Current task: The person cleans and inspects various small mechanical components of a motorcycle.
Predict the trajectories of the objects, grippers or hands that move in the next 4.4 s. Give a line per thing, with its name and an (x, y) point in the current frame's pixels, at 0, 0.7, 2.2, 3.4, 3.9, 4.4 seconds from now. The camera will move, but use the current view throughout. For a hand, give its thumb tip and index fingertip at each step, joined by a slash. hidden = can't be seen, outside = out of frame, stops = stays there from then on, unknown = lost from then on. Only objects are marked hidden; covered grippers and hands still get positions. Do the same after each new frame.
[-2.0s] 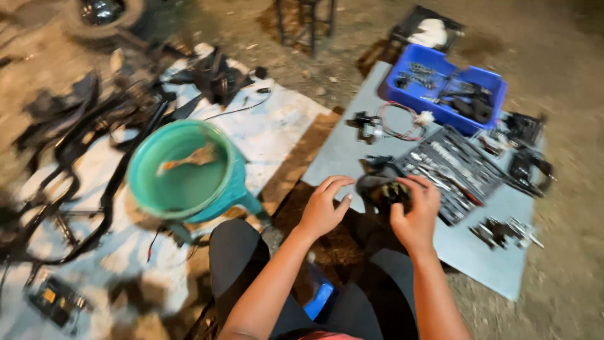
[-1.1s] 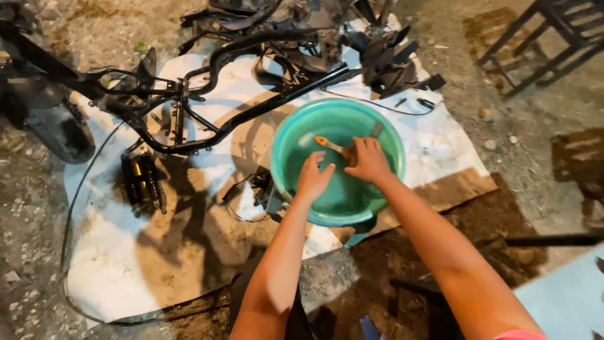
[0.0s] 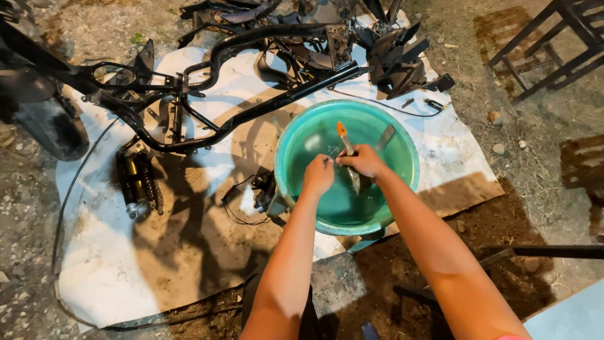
paintbrush with orange-tipped handle: (348, 151) (378, 146) (382, 167) (383, 162) (375, 165) (369, 163)
small black metal part: (327, 161) (336, 158) (340, 159) (348, 154) hidden hidden
left hand: (331, 160)/(329, 160) (340, 156)/(343, 148) (346, 158)/(349, 147) (348, 154)/(353, 147) (346, 158)/(352, 157) (343, 158)/(347, 159)
right hand: (338, 163)/(341, 160) (366, 151)/(364, 145) (371, 163)/(374, 148) (377, 161)/(381, 143) (367, 166)/(367, 150) (366, 162)/(368, 147)

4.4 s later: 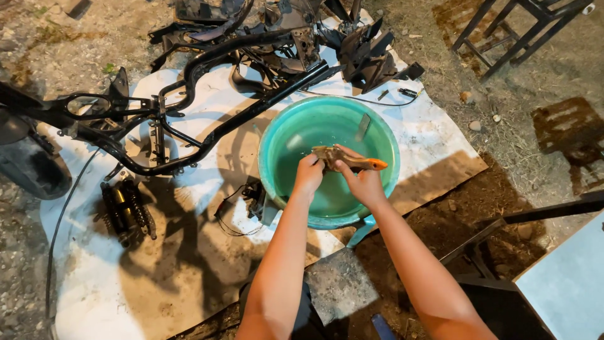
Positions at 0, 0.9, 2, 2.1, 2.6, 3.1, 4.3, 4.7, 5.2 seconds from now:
paintbrush with orange-tipped handle: (345, 160) (360, 155) (357, 160) (356, 161) (353, 152) (361, 147) (371, 142) (362, 147) (365, 157)
left hand: (324, 160)/(328, 161) (313, 154)/(317, 146) (316, 153)/(319, 149) (314, 151)/(319, 145) (320, 155)/(322, 152) (324, 154)/(326, 151) (322, 152)/(326, 148) (324, 153)/(326, 149) (317, 150)/(326, 144)
right hand: (342, 159)/(343, 145) (351, 155)/(356, 143) (351, 163)/(352, 152) (350, 164)/(352, 155) (349, 152)/(350, 141) (354, 148)/(355, 138) (365, 141)/(368, 131) (359, 146)/(359, 137) (359, 157)/(366, 153)

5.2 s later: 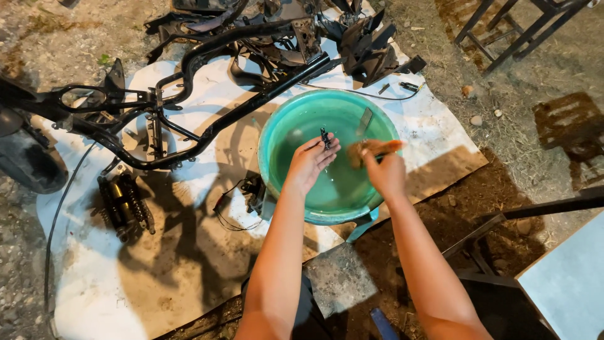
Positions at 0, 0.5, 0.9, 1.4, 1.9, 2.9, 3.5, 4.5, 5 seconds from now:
paintbrush with orange-tipped handle: (373, 150) (368, 145) (370, 143) (376, 146) (370, 144) (379, 174) stops
small black metal part: (326, 140) (327, 141) (330, 139) (324, 144) (326, 148) (329, 135) (401, 133) (554, 240) outside
left hand: (322, 142)/(331, 135) (323, 145)/(326, 140) (327, 143)/(332, 141) (328, 147)/(327, 137) (330, 151)/(330, 138) (321, 134)/(330, 141) (322, 130)/(330, 128) (508, 238)/(514, 226) outside
right hand: (366, 150)/(372, 145) (364, 144)/(368, 132) (361, 143)/(365, 131) (359, 149)/(364, 143) (359, 145)/(364, 135) (387, 146)/(398, 134) (378, 144)/(372, 141) (551, 245)/(559, 236) outside

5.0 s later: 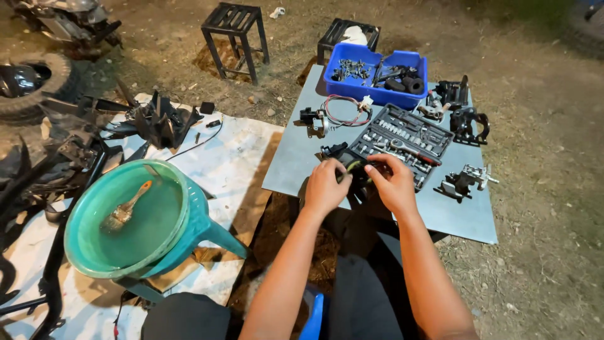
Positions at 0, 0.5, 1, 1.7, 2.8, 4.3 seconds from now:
olive green and grey cloth: (353, 172) (353, 170) (348, 166) (263, 213) (252, 236) (277, 250)
small black metal part: (372, 164) (372, 171) (403, 151) (299, 160) hidden hidden
left hand: (350, 176)/(341, 173) (340, 140)/(336, 142) (331, 119)/(328, 124) (225, 195)/(247, 182) (240, 226)/(249, 222) (277, 251)/(284, 240)
right hand: (368, 168)/(370, 160) (375, 174)/(377, 167) (395, 148)/(395, 139) (302, 164)/(299, 154) (279, 213)/(272, 206) (278, 229)/(278, 228)

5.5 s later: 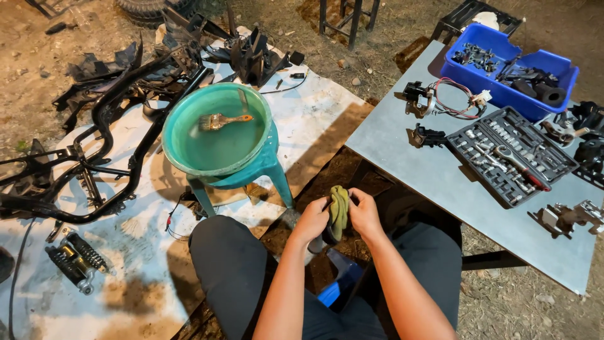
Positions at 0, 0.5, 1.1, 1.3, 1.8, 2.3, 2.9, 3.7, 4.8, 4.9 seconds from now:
olive green and grey cloth: (338, 212) (341, 208) (336, 202) (333, 203) (334, 203) (330, 204) (329, 203) (324, 201) (323, 195) (324, 195)
small black metal part: hidden hidden hidden hidden (350, 204) (341, 198) (344, 199) (344, 193) (337, 190) (338, 191)
left hand: (332, 208)/(340, 201) (332, 201)/(334, 201) (310, 188)/(328, 190) (312, 187)/(330, 188) (323, 196)/(333, 192) (325, 197)/(334, 199) (335, 197)/(335, 197) (309, 186)/(321, 184) (318, 206)/(324, 189) (323, 204)/(325, 187)
right hand: (341, 195)/(341, 200) (352, 192)/(345, 189) (362, 190)/(353, 184) (351, 195)/(345, 188) (358, 194)/(362, 186) (340, 201)/(339, 192) (344, 196)/(342, 196) (356, 192)/(354, 193) (347, 201)/(347, 196) (347, 203)/(347, 197)

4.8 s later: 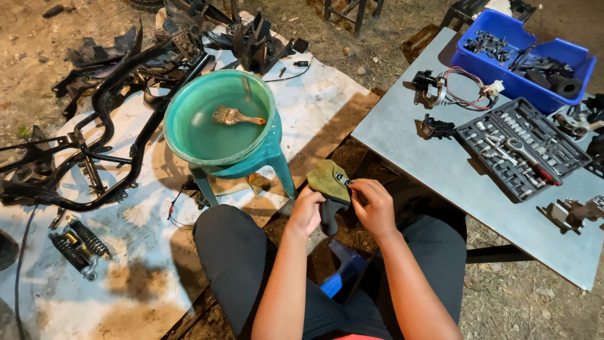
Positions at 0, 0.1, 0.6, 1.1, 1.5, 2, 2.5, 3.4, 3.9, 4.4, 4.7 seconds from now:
olive green and grey cloth: (328, 186) (329, 186) (335, 188) (333, 192) (337, 187) (365, 173) (388, 170) (408, 168) (406, 177) (378, 162) (388, 183)
small black metal part: (343, 180) (344, 181) (348, 186) (353, 189) (358, 189) (388, 177) (413, 172) (425, 178) (437, 167) (468, 182) hidden
left hand: (323, 196)/(329, 179) (328, 194)/(330, 177) (343, 197)/(341, 185) (342, 193)/(338, 184) (344, 185)/(340, 180) (370, 172)/(369, 164) (388, 172)/(391, 160) (411, 159)/(412, 153) (403, 157)/(405, 153) (363, 151)/(375, 140) (365, 160)/(382, 155)
right hand: (353, 191)/(353, 186) (354, 194)/(353, 187) (350, 194)/(349, 182) (351, 194)/(350, 185) (357, 190)/(356, 186) (388, 175)/(383, 170) (414, 176)/(416, 173) (426, 179)/(424, 175) (442, 171)/(442, 166) (459, 170)/(470, 160) (418, 182)/(403, 182)

